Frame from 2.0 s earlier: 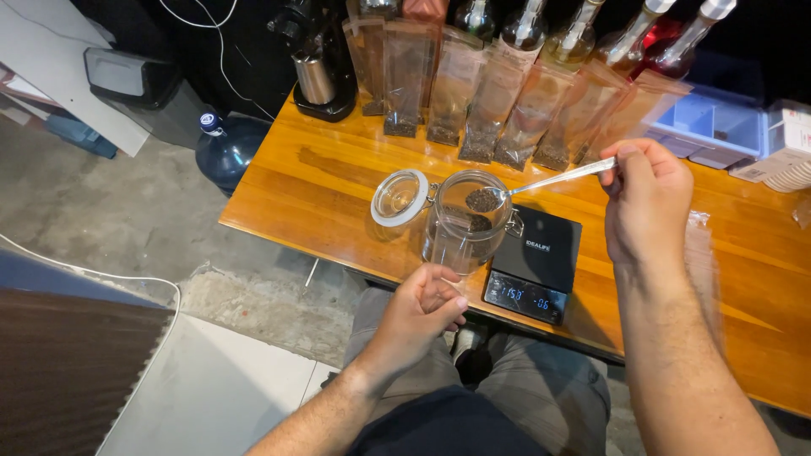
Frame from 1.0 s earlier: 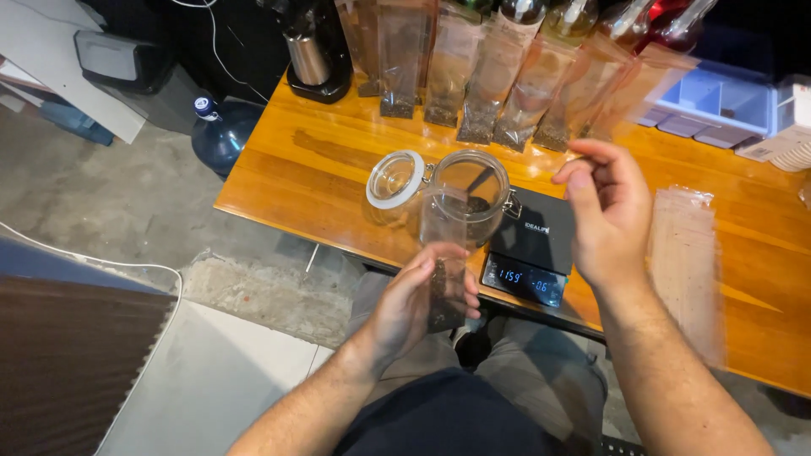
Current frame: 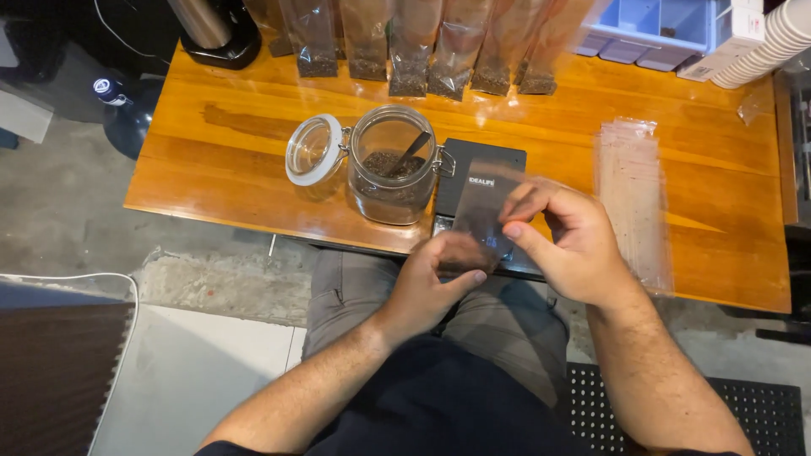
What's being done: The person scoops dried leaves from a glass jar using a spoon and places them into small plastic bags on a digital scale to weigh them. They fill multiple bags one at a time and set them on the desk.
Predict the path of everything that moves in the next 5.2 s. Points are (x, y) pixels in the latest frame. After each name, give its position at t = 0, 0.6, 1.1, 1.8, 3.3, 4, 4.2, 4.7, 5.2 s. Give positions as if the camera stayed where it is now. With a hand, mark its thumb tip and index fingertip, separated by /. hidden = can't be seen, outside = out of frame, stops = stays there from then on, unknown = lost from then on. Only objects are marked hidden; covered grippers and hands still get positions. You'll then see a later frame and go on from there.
small clear plastic bag: (488, 218) (488, 216) (535, 184) (527, 180) (516, 174) (507, 192) (400, 250) (375, 281) (360, 243)
left hand: (488, 275)/(480, 240) (484, 270)/(478, 248) (417, 274)/(432, 290) (372, 300)/(368, 286) (387, 282)/(387, 278) (409, 305)/(402, 262) (418, 299)/(410, 246) (383, 282)/(391, 273) (366, 276)/(382, 278)
right hand: (503, 223)/(510, 228) (504, 217)/(509, 224) (525, 191)/(526, 189) (597, 196)/(628, 201) (546, 197)/(549, 170) (505, 239)/(493, 229) (423, 295)/(414, 280) (421, 150)/(418, 141) (385, 152)/(381, 167)

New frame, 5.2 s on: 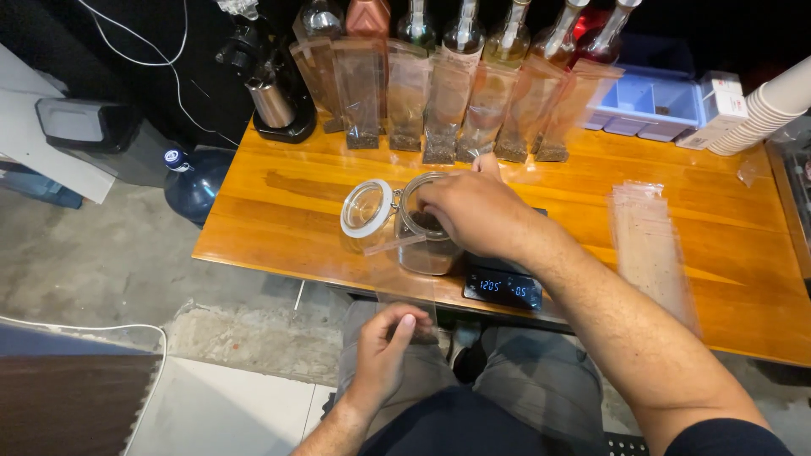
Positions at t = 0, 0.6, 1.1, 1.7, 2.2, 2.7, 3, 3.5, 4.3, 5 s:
long metal spoon: hidden hidden (469, 196) (490, 186) (506, 173) (507, 184) (494, 193) (494, 200) (499, 175) (450, 221)
small clear plastic bag: (405, 285) (405, 288) (406, 276) (408, 273) (414, 279) (420, 285) (421, 286) (426, 275) (406, 277) (302, 168)
left hand: (412, 315)/(426, 318) (410, 314)/(426, 311) (410, 308)/(424, 305) (409, 303)/(421, 309) (423, 305)/(418, 309) (430, 305)/(422, 308) (430, 309)/(423, 312) (433, 312)/(428, 312) (414, 304)/(406, 301) (287, 170)/(304, 169)
right hand: (432, 205)/(428, 218) (434, 198)/(452, 206) (495, 158)/(495, 182) (543, 149)/(532, 171) (562, 140)/(549, 159) (571, 144)/(558, 163) (557, 152)/(546, 172) (550, 155)/(543, 182) (560, 141)/(559, 171) (575, 239)/(570, 242)

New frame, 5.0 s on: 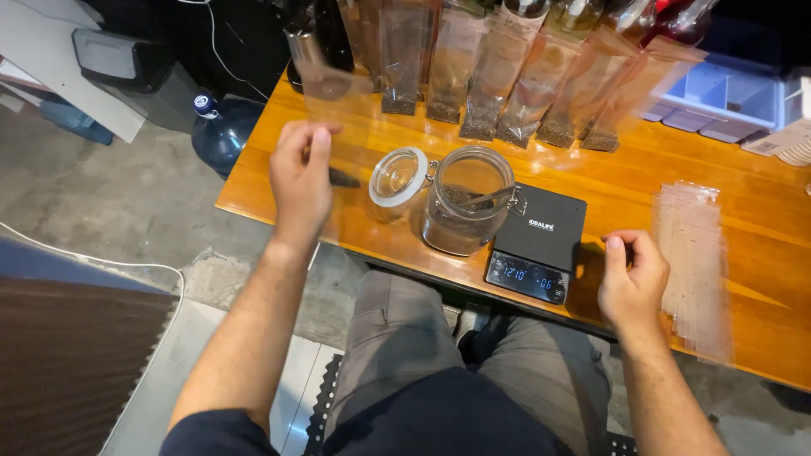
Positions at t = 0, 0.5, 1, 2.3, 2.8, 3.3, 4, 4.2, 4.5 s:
small clear plastic bag: (337, 129) (358, 69) (370, 58) stops
small clear plastic bag: hidden hidden hidden hidden hidden hidden (699, 274) (716, 291) (785, 296)
left hand: (323, 130)/(340, 130) (345, 84)/(352, 81) (341, 74)/(346, 75) (341, 96)/(338, 89) (340, 97)/(344, 99) (218, 198)/(185, 186) (341, 325)/(338, 321) (349, 295)/(344, 297) (369, 300)/(374, 294)
right hand: (616, 239)/(608, 242) (602, 265)/(596, 267) (605, 266)/(599, 269) (600, 266)/(596, 274) (598, 267)/(595, 274) (605, 268)/(597, 275) (715, 301)/(754, 299) (707, 319)/(737, 314) (757, 316)/(777, 324)

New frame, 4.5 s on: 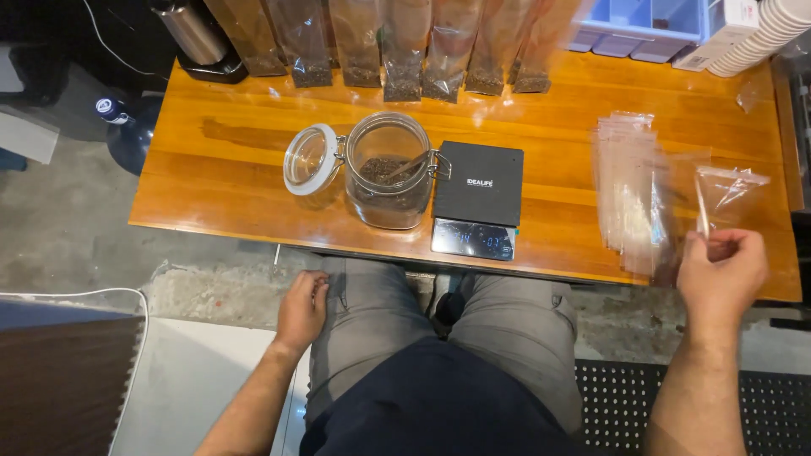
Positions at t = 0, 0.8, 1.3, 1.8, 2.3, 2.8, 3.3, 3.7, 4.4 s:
small clear plastic bag: (720, 209) (552, 243) (442, 291) (404, 272) (396, 278) (394, 274) (401, 278) (420, 281) (416, 282)
left hand: (323, 286)/(327, 279) (431, 294)/(431, 277) (445, 285)/(447, 283) (390, 258)/(388, 262) (369, 261)/(388, 245) (373, 262)/(391, 244) (379, 266)/(397, 252) (380, 266)/(397, 256) (380, 268)/(402, 260)
right hand: (697, 234)/(714, 238) (518, 261)/(534, 254) (437, 317)/(445, 310) (466, 297)/(466, 297) (455, 301)/(453, 301) (450, 309)/(453, 304) (443, 311)/(463, 272) (453, 301)/(474, 261) (441, 307)/(453, 268)

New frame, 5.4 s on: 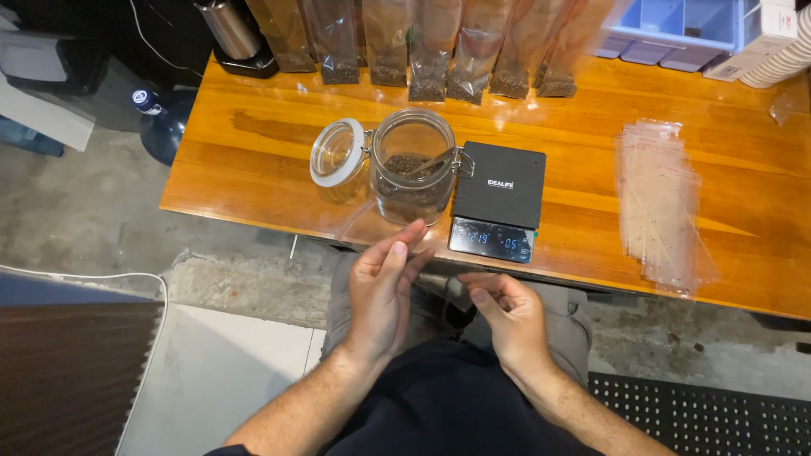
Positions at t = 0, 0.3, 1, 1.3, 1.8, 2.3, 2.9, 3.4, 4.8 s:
long metal spoon: (431, 163) (431, 163) (431, 163) (431, 163) (431, 163) (431, 163) (431, 163) (431, 163) (399, 143)
small clear plastic bag: (412, 257) (415, 259) (415, 270) (418, 269) (426, 290) (401, 283) (411, 314) (405, 309) (367, 297)
left hand: (401, 245)/(413, 236) (404, 248)/(413, 243) (413, 256)/(411, 261) (430, 276)/(416, 277) (437, 290)/(420, 280) (418, 282)/(415, 240) (440, 323)/(453, 257) (413, 299)/(444, 257) (333, 258)/(396, 241)
right hand: (471, 288)/(470, 294) (474, 287)/(475, 301) (451, 302)/(446, 305) (482, 294)/(501, 275) (432, 312)/(431, 297) (429, 300)/(399, 283) (431, 290)/(410, 274) (439, 203)/(436, 180) (402, 127)/(401, 133)

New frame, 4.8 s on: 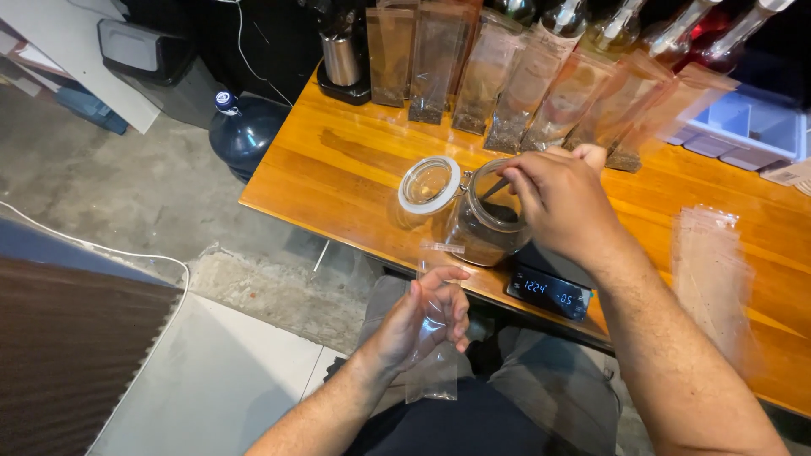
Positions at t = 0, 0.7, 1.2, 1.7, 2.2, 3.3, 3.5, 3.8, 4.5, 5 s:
long metal spoon: (498, 187) (544, 185) (562, 179) (561, 183) (555, 182) (563, 214) (555, 225) (542, 249) (518, 289) (510, 311)
small clear plastic bag: (436, 323) (454, 323) (470, 319) (473, 322) (467, 321) (470, 327) (469, 332) (475, 335) (481, 343) (483, 342)
left hand: (414, 280)/(469, 275) (431, 276)/(489, 275) (452, 270)/(504, 269) (453, 274)/(505, 276) (447, 272)/(501, 274) (458, 271)/(509, 276) (459, 271)/(513, 280) (469, 277)/(523, 294) (487, 303)/(530, 302) (496, 307)/(534, 305)
right hand: (506, 174)/(502, 179) (590, 155)/(569, 158) (626, 158)/(605, 157) (621, 164)/(602, 164) (619, 164)/(600, 164) (624, 179)/(606, 188) (612, 183)/(595, 196) (581, 202)/(566, 219) (538, 234)/(572, 255) (517, 260)/(542, 280)

